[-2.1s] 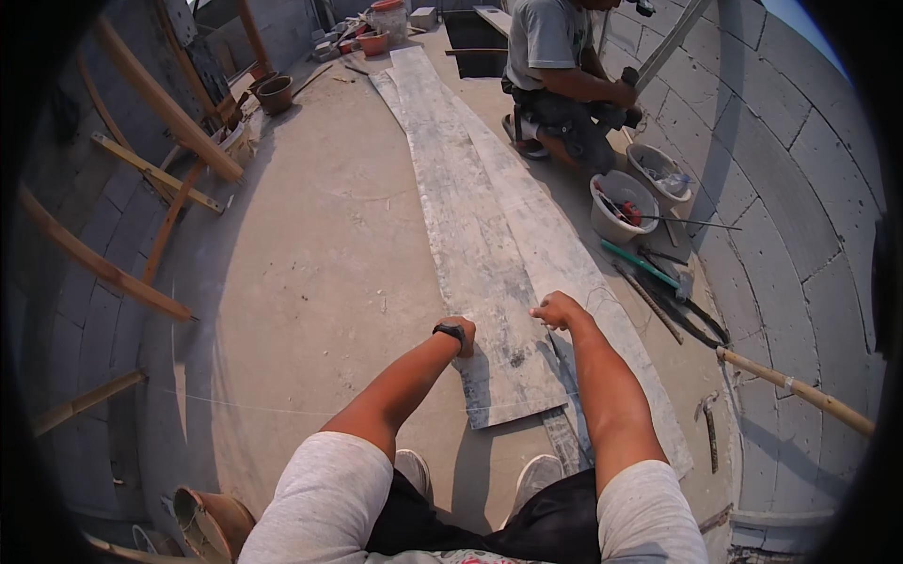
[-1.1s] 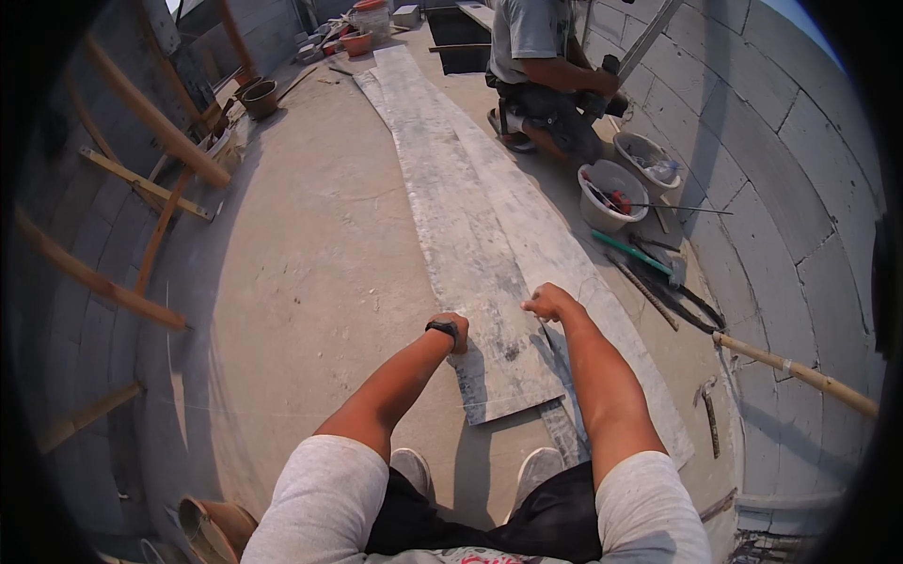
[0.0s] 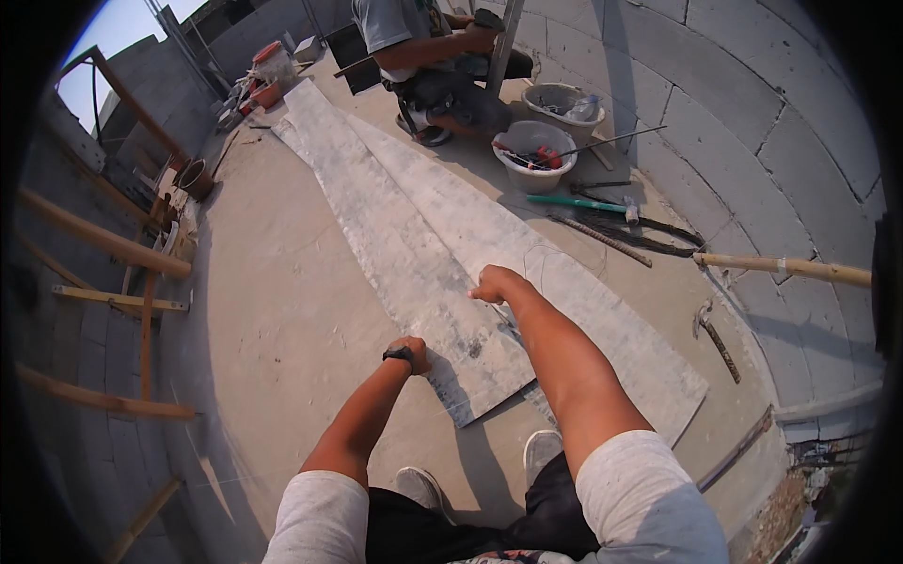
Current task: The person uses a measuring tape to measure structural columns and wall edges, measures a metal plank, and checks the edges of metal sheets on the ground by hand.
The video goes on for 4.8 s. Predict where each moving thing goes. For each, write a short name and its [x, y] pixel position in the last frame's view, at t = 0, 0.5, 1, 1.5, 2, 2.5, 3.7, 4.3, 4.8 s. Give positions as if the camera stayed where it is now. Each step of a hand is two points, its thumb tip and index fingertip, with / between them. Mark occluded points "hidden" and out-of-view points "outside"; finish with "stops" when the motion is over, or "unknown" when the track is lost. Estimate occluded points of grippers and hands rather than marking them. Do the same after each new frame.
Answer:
long cement-stained metal plank: [392, 237] [388, 237] [381, 241] [377, 241] [380, 240] [383, 240] [375, 232] stops
right hand: [471, 297]/[488, 292] [471, 298]/[491, 298] [465, 307]/[484, 301] [452, 309]/[472, 305] [453, 308]/[476, 304] [456, 308]/[482, 303] [459, 309]/[480, 304] stops

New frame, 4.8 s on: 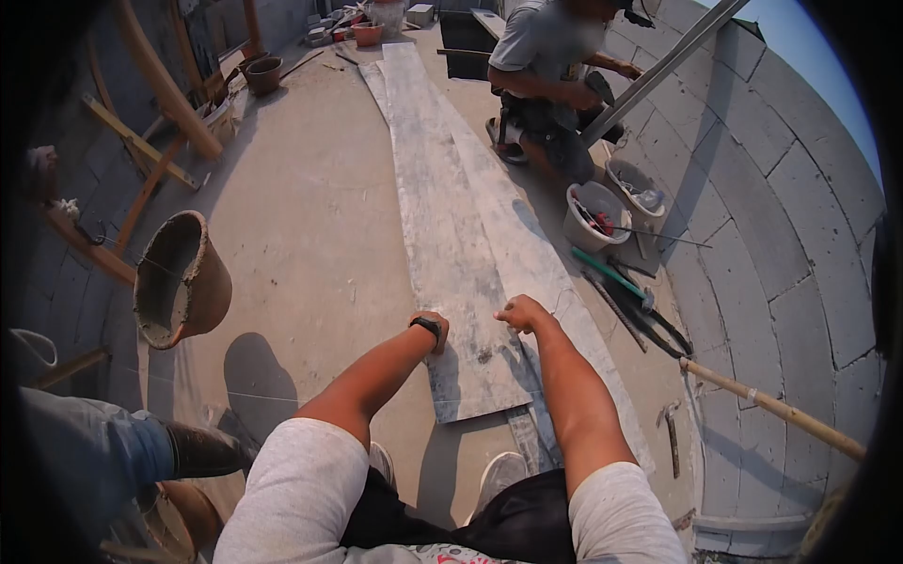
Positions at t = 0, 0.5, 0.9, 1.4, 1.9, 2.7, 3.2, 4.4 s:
long cement-stained metal plank: [447, 213] [439, 226] [434, 235] [433, 237] [436, 233] [452, 220] stops

